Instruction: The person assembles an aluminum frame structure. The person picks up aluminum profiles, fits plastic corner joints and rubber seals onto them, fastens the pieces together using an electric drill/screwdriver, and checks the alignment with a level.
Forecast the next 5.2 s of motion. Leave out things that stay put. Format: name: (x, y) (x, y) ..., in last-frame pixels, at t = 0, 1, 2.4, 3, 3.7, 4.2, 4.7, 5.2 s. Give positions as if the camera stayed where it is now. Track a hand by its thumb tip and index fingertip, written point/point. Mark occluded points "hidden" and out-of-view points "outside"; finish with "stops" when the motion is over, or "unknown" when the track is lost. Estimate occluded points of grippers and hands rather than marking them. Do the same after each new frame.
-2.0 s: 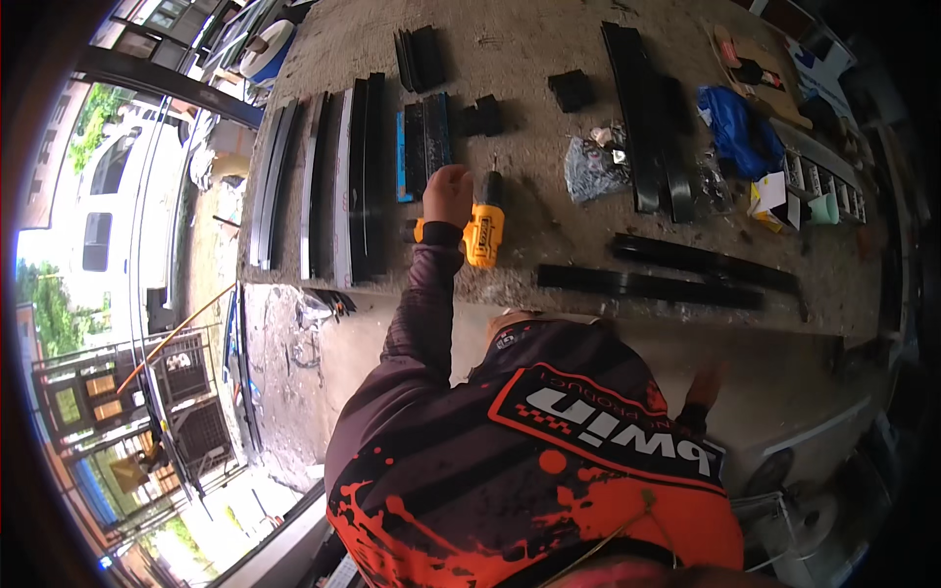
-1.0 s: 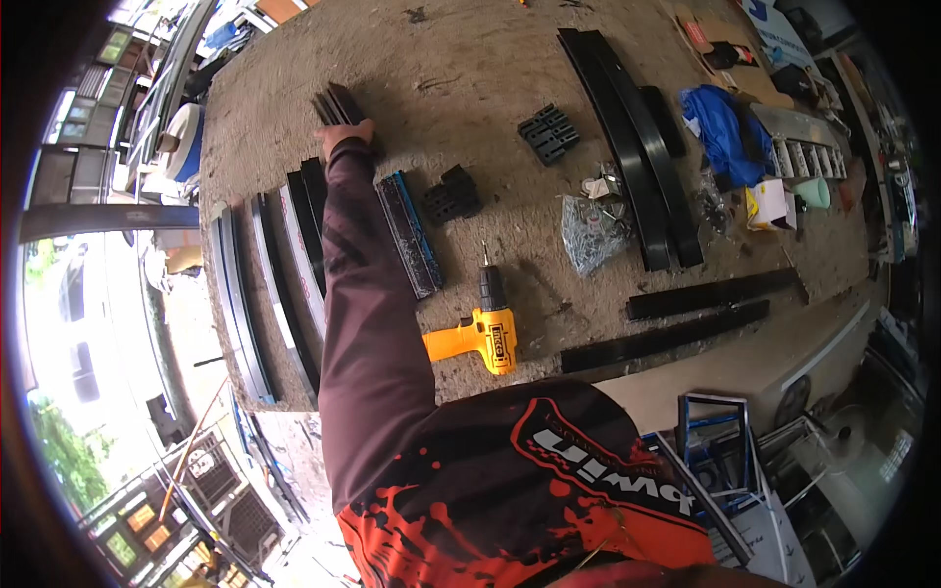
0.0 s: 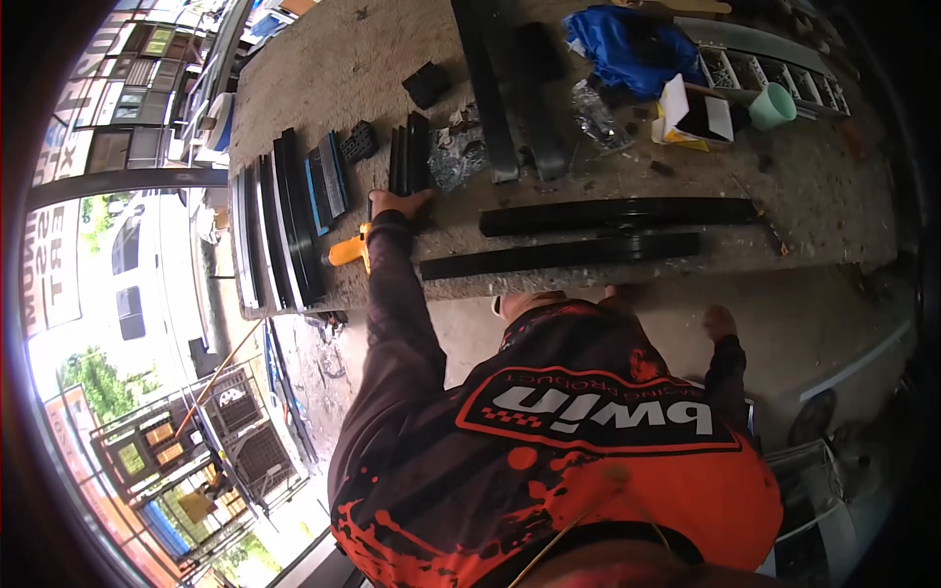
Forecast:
bundle of short black aluminum profiles: (409, 159) (428, 171) stops
short black profile with blue film: hidden (575, 171) (770, 320) (789, 255) (745, 213) (760, 220) (772, 230) (777, 230)
small metal roller fitting: hidden hidden hidden (516, 158) (704, 221) (716, 231) (731, 243) (718, 243)
left hand: (428, 192)/(375, 190) (550, 256)/(546, 216) (473, 140)/(460, 129) (502, 155)/(518, 140) (711, 238)/(689, 211) (731, 244)/(708, 214) (742, 263)/(721, 223) (724, 249)/(724, 227)
right hand: (709, 312)/(708, 307) (587, 212)/(560, 197) (772, 321)/(764, 319) (792, 261)/(781, 241) (750, 203)/(739, 199) (759, 212)/(746, 207) (769, 218)/(753, 211) (773, 229)/(763, 217)

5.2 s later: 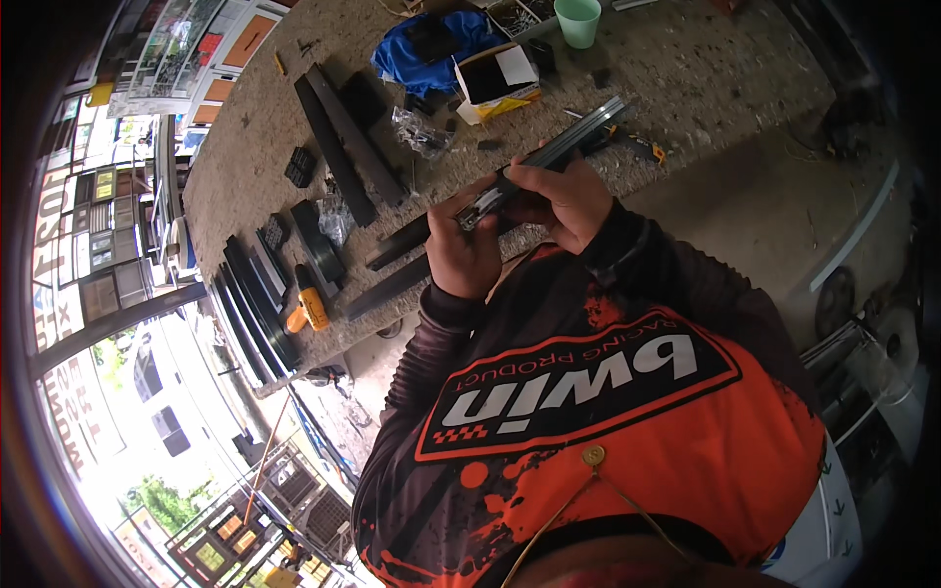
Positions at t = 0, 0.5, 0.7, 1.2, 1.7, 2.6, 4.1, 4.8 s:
short black profile with blue film: (541, 159) (561, 127) (556, 147) (555, 143) (550, 169) (647, 163) (462, 370) (579, 322)
long black aluminum profile: (493, 196) (493, 196) (493, 196) (493, 196) (493, 196) (490, 190) (446, 363) (525, 338)
small metal roller fitting: (473, 213) (520, 196) (530, 203) (533, 204) (535, 195) (619, 202) (440, 387) hidden
left hand: (489, 212)/(469, 197) (524, 216)/(504, 189) (546, 225)/(515, 187) (532, 221)/(516, 195) (509, 201)/(520, 184) (383, 251)/(374, 272) (442, 408)/(402, 380) (529, 390)/(497, 351)
right hand: (519, 166)/(519, 156) (530, 157)/(526, 145) (533, 157)/(533, 152) (533, 166)/(526, 161) (537, 151)/(528, 160) (620, 172)/(632, 161) (452, 370)/(449, 341) (528, 335)/(547, 306)

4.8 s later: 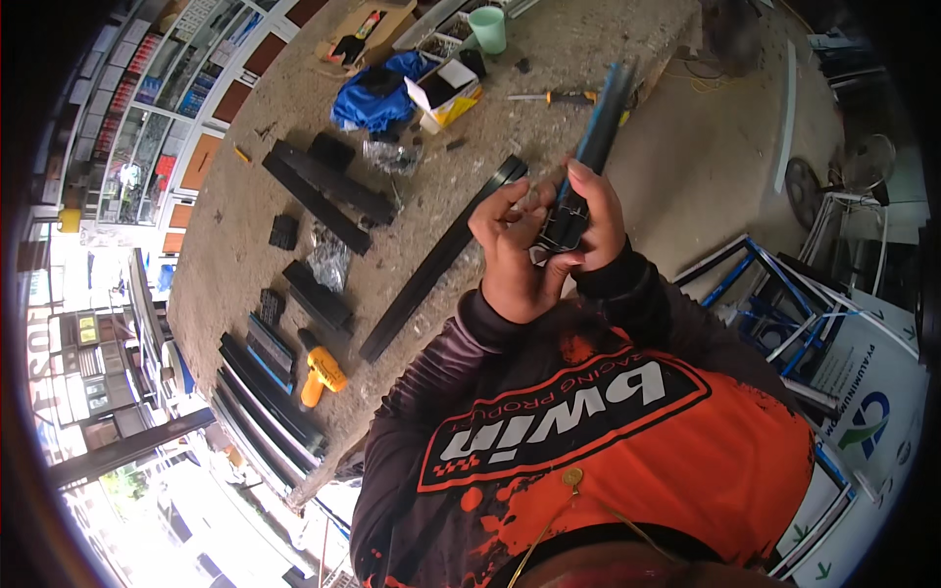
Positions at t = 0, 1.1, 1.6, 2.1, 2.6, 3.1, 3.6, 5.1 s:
short black profile with blue film: (593, 150) (767, 161) (779, 127) (753, 108) (749, 110) (754, 119) (694, 68) (449, 256)
long black aluminum profile: (556, 243) (721, 172) (702, 154) (682, 135) (676, 133) (683, 137) (674, 117) (425, 353)
left hand: (585, 256)/(538, 206) (427, 44)/(424, 45) (451, 33)/(454, 30) (457, 35)/(457, 31) (480, 22)/(479, 18) outside (663, 120)/(658, 115) (445, 364)/(424, 365)
right hand: (559, 197)/(561, 168) (780, 150)/(765, 148) (774, 137)/(759, 134) (754, 119)/(736, 114) (751, 122)/(732, 114) (749, 127)/(733, 122) (690, 66)/(677, 77) (445, 263)/(441, 266)

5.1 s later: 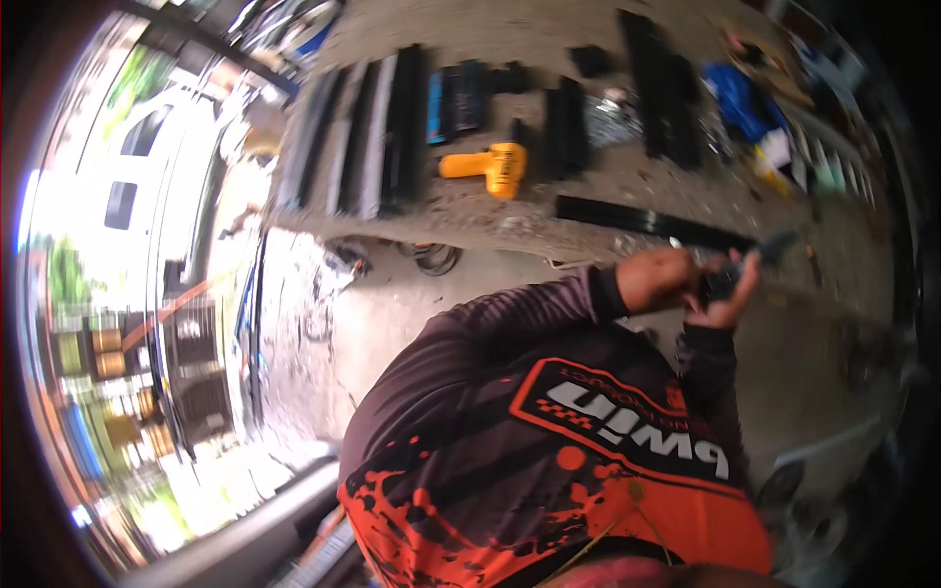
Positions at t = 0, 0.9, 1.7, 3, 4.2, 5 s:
short black profile with blue film: (754, 259) (759, 261) (786, 260) (852, 345) (856, 394) (861, 387)
long black aluminum profile: (706, 287) (708, 286) (701, 291) (792, 357) (810, 400) (810, 400)
yellow cordless drill: (498, 166) (498, 166) (498, 166) (718, 367) (747, 441) (762, 454)
left hand: (693, 306)/(691, 291) (692, 306)/(687, 290) (647, 213)/(657, 198) (712, 355)/(711, 334) (726, 427)/(759, 403) (743, 441)/(765, 412)
right hand: (757, 260)/(732, 251) (760, 263)/(736, 255) (776, 260)/(762, 254) (850, 345)/(837, 334) (863, 395)/(849, 383) (860, 390)/(848, 378)

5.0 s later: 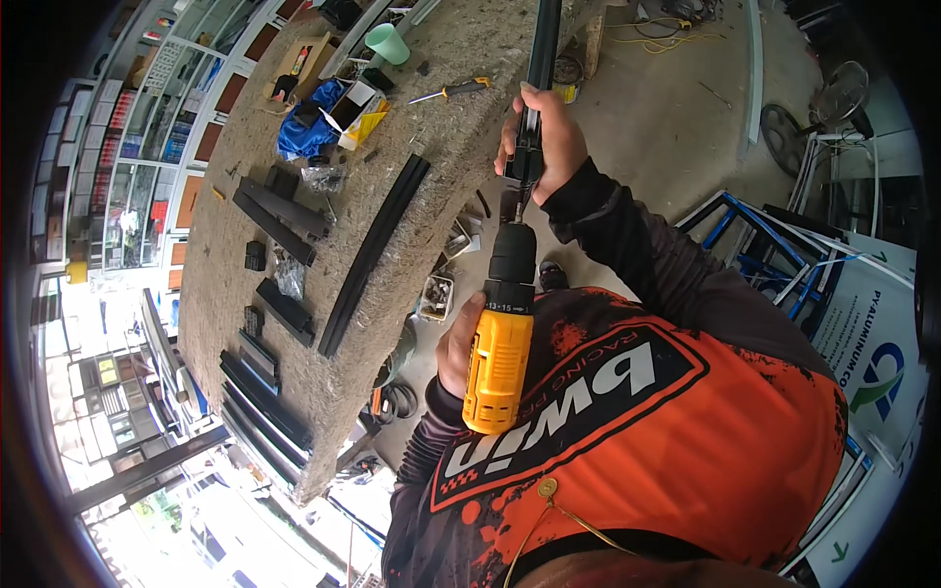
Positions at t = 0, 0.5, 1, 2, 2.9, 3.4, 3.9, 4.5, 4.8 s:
short black profile with blue film: (537, 81) (542, 84) (543, 86) (553, 79) (564, 60) (567, 59) (568, 60) (575, 67) (578, 72)
long black aluminum profile: (510, 203) (509, 196) (506, 203) (493, 185) (501, 167) (498, 162) (496, 158) (496, 163) (497, 166)
small screw: (520, 203) (523, 199) (522, 200) (521, 200) (531, 185) (534, 172) (536, 171) (542, 178) (543, 180)
left hand: (509, 331)/(479, 296) (503, 322)/(475, 295) (495, 313)/(474, 299) (458, 317)/(490, 315) (454, 298)/(497, 299) (449, 292)/(500, 293) (444, 286)/(502, 290) (450, 280)/(511, 291) (452, 283)/(512, 297)
right hand: (532, 88)/(519, 107) (537, 87)/(518, 109) (541, 86)/(516, 107) (558, 70)/(516, 96) (568, 59)/(522, 83) (576, 49)/(531, 77) (580, 49)/(535, 75) (587, 59)/(540, 83) (586, 62)/(545, 82)

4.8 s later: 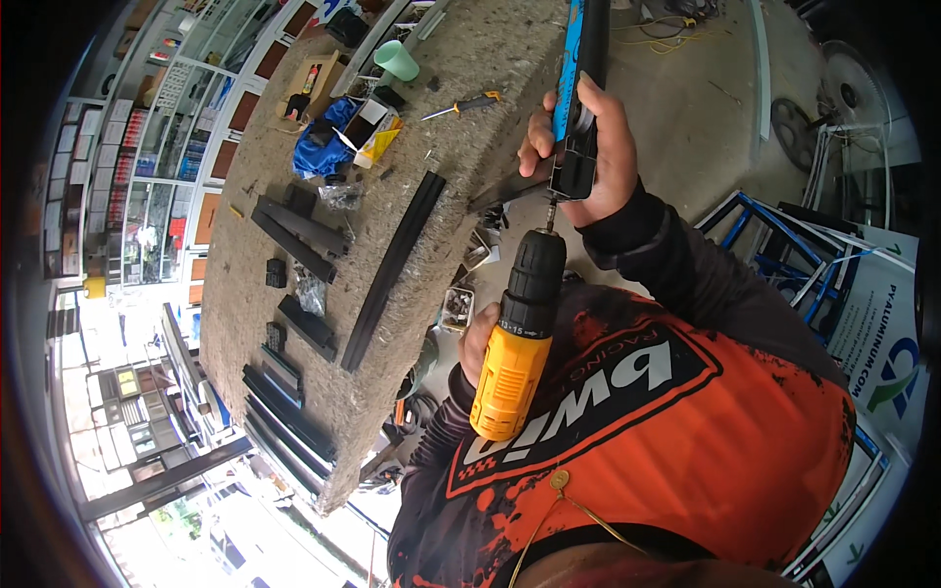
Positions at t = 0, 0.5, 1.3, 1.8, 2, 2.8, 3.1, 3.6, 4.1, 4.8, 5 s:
short black profile with blue film: (581, 91) (581, 87) (581, 80) (637, 53) (590, 80) (497, 154) (468, 189) (418, 239) (445, 227) hidden hidden
long black aluminum profile: (507, 191) (508, 187) (509, 181) (592, 135) (593, 163) (564, 177) (526, 183) (453, 198) (452, 184) (423, 176) (413, 171)
yellow cordless drill: (516, 348) (515, 346) (515, 339) (443, 326) (406, 336) (335, 409) (323, 391) stops
small metal roller fitting: hidden hidden hidden hidden hidden hidden hidden hidden hidden (315, 287) (345, 264)
left hand: (469, 303)/(529, 315) (479, 306)/(522, 311) (480, 300)/(526, 306) (461, 318)/(426, 290) (434, 328)/(412, 315) (353, 408)/(323, 414) (331, 387)/(305, 387) (418, 269)/(418, 242) (324, 252)/(324, 247) (304, 284)/(313, 275) (334, 272)/(341, 256)

